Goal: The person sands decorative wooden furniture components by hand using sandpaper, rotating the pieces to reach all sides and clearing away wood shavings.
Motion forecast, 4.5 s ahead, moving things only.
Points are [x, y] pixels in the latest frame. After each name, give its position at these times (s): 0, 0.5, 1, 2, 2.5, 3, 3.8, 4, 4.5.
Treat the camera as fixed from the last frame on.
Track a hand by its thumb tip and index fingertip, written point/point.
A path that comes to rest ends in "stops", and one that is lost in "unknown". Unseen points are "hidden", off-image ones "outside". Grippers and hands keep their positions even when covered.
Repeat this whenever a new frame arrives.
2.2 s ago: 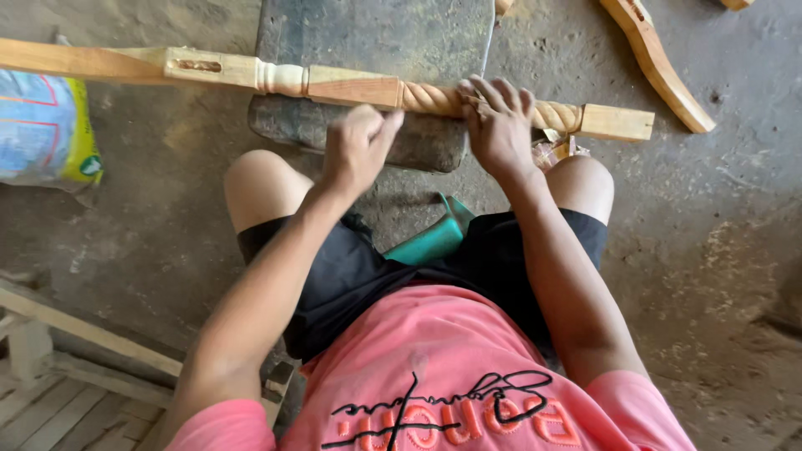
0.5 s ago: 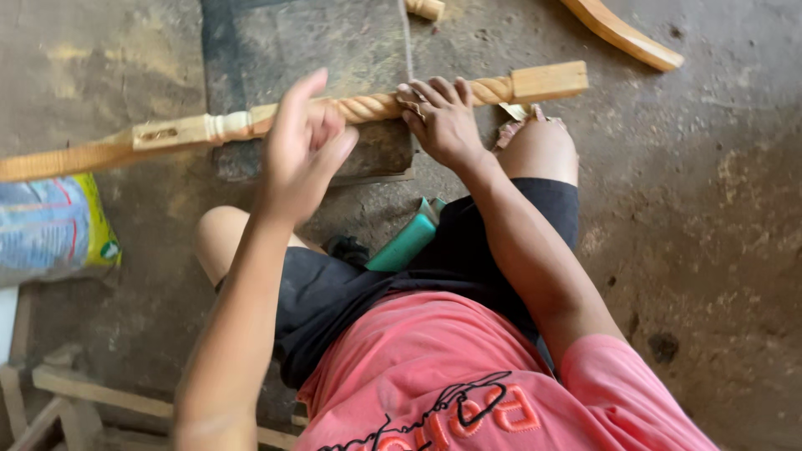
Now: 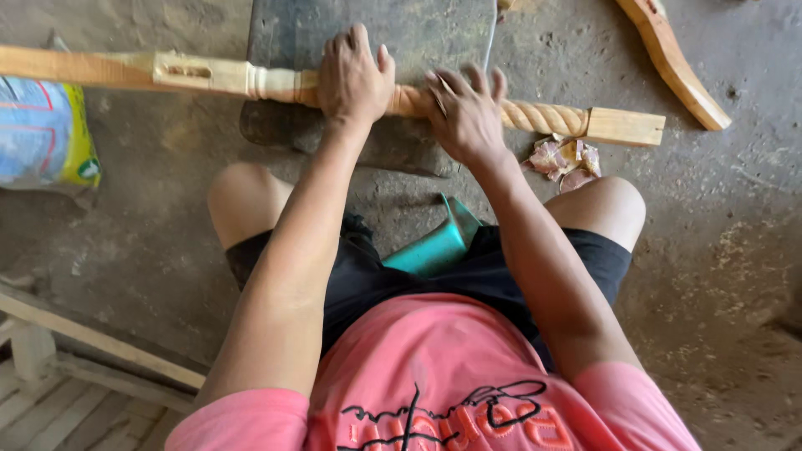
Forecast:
long wooden chair leg with spiral carving: [351, 93] [344, 96] [345, 94] [346, 94] [344, 94] [339, 97] stops
small worn piece of reddish sandpaper: [440, 90] [416, 87] [434, 98] [473, 105] [480, 107] [451, 102] [429, 99] [447, 119] [434, 88]
left hand: [379, 47]/[357, 33] [373, 50]/[359, 52] [372, 46]/[360, 47] [375, 48]/[361, 44] [373, 49]/[365, 60] [369, 50]/[357, 53] [366, 56]/[356, 61] [363, 55]/[352, 57] [369, 54]/[356, 65]
right hand: [429, 104]/[433, 85] [413, 88]/[409, 86] [424, 107]/[419, 96] [476, 112]/[479, 108] [463, 110]/[477, 106] [439, 90]/[452, 95] [429, 86]/[440, 94] [433, 103]/[446, 107] [426, 81]/[439, 87]

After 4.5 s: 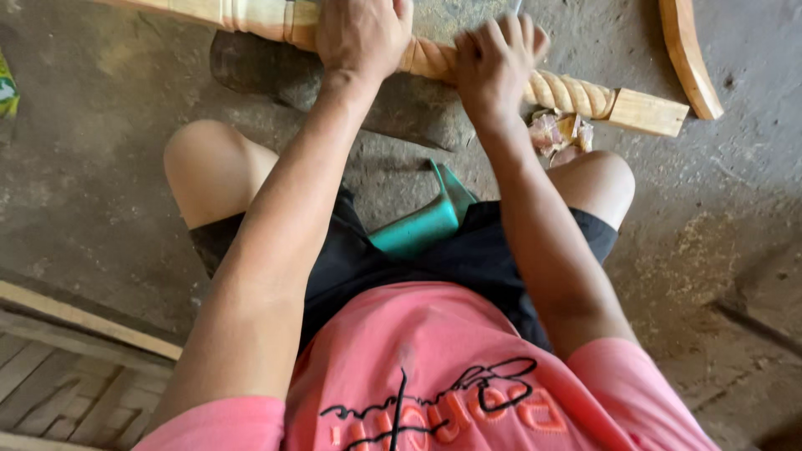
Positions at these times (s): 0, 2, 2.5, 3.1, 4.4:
small worn piece of reddish sandpaper: [469, 50] [474, 40] [459, 78] [433, 41] [425, 53]
right hand: [462, 40]/[475, 50] [473, 40]/[489, 34] [444, 51]/[460, 52] [435, 48]/[448, 47] [434, 59]/[443, 47]

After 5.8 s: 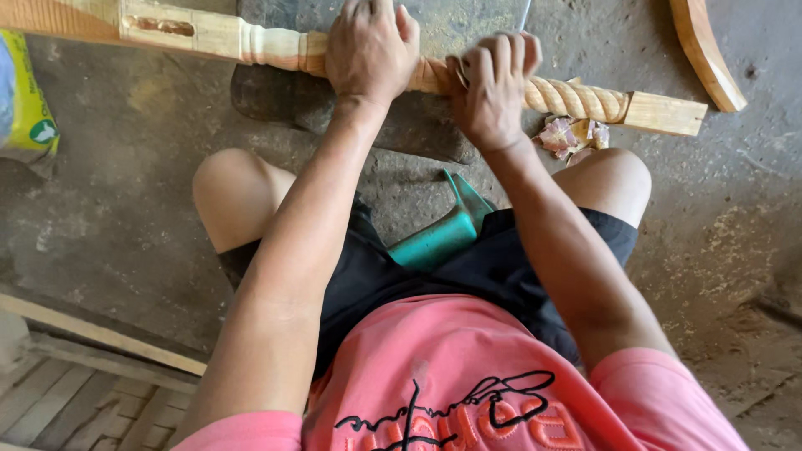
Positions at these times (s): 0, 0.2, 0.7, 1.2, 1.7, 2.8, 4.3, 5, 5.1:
long wooden chair leg with spiral carving: [358, 63] [357, 59] [351, 36] [359, 42] [359, 44] [365, 65] [389, 123] stops
small worn piece of reddish sandpaper: [460, 75] [479, 95] [467, 55] [490, 75] [464, 69] [468, 43] [455, 186] [445, 188] [443, 197]
left hand: [399, 6]/[385, 6] outside/[384, 5] outside outside/[380, 1] outside [408, 6]/[392, 12] [443, 189]/[432, 181] [438, 182]/[429, 188] [426, 177]/[421, 187]
right hand: [458, 67]/[474, 66] [460, 74]/[482, 61] [467, 58]/[482, 47] [469, 73]/[480, 70] [455, 78]/[471, 70] [467, 45]/[480, 44] [478, 185]/[474, 182] [465, 196]/[464, 179] [466, 208]/[477, 190]

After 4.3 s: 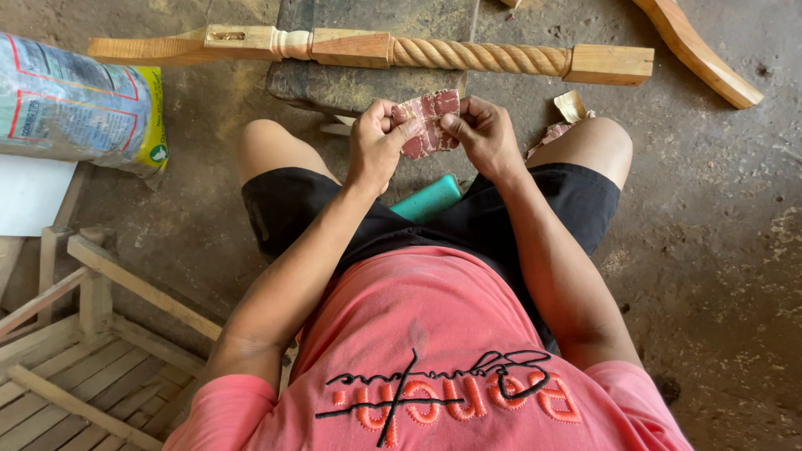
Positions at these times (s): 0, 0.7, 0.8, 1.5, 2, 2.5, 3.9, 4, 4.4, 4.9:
long wooden chair leg with spiral carving: [352, 48] [352, 48] [352, 48] [352, 48] [352, 48] [352, 49] [364, 39] [365, 51] stops
small worn piece of reddish sandpaper: [427, 123] [422, 128] [417, 130] [426, 137] [430, 140] [502, 77] [489, 83] [488, 83] [490, 88] [451, 75]
left hand: [417, 124]/[408, 118] [417, 125]/[413, 134] [406, 120]/[405, 132] [413, 130]/[414, 122] [426, 124]/[414, 98] [404, 34]/[393, 44] unknown
right hand: [445, 119]/[446, 123] [433, 126]/[435, 118] [432, 132]/[437, 113] [424, 161]/[407, 124] [425, 165]/[422, 115] [495, 79]/[490, 74] [460, 82]/[448, 67] [481, 95]/[471, 77] [482, 99]/[471, 88] [446, 85]/[443, 82]

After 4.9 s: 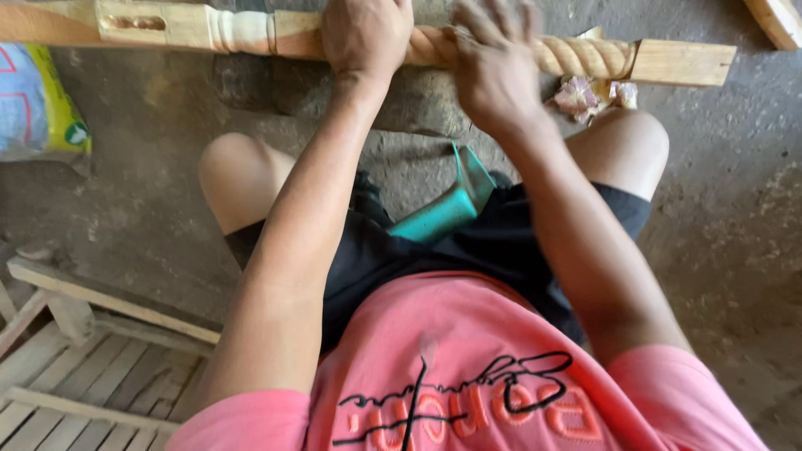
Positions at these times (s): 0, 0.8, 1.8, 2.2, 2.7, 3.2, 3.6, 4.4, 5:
long wooden chair leg with spiral carving: [338, 39] [343, 40] [333, 53] [330, 61] [345, 69] [336, 95] [332, 107] [329, 96] [308, 89]
small worn piece of reddish sandpaper: [457, 40] [442, 32] [520, 67] [515, 88] [546, 79] [555, 102] [558, 100] [395, 62] [425, 91]
left hand: outside/[383, 8] outside outside outside [419, 30]/[394, 29] [381, 92]/[371, 65] [398, 111]/[372, 70] [357, 84]/[368, 65] [342, 77]/[352, 60]
right hand: [452, 58]/[444, 47] [437, 50]/[431, 32] [513, 89]/[498, 70] [511, 100]/[497, 72] [540, 87]/[549, 50] [533, 112]/[547, 71] [527, 117]/[534, 79] [392, 78]/[393, 56] [421, 110]/[408, 78]

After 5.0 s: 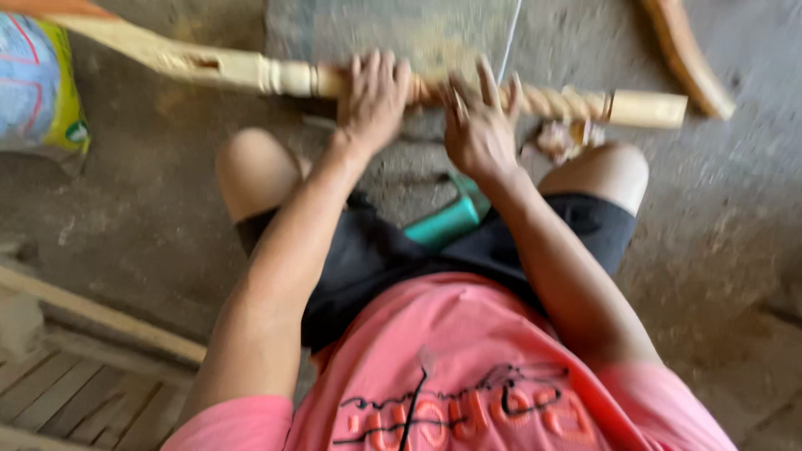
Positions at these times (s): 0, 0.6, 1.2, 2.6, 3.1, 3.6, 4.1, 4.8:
long wooden chair leg with spiral carving: [363, 85] [383, 88] [387, 94] [393, 92] [393, 89] [391, 78] [393, 69] [394, 83]
small worn piece of reddish sandpaper: [457, 103] [443, 80] [444, 81] [468, 88] [451, 71] [481, 89] [478, 71] [474, 96]
left hand: [383, 88]/[395, 74] [401, 86]/[416, 75] [408, 93]/[420, 67] [422, 94]/[425, 74] [420, 88]/[428, 72] [410, 79]/[427, 52] [409, 68]/[429, 53] [417, 83]/[428, 65]
right hand: [453, 117]/[443, 92] [443, 99]/[440, 90] [449, 96]/[440, 89] [466, 99]/[462, 85] [451, 80]/[450, 71] [468, 101]/[465, 79] [472, 95]/[468, 65] [465, 89]/[462, 58]

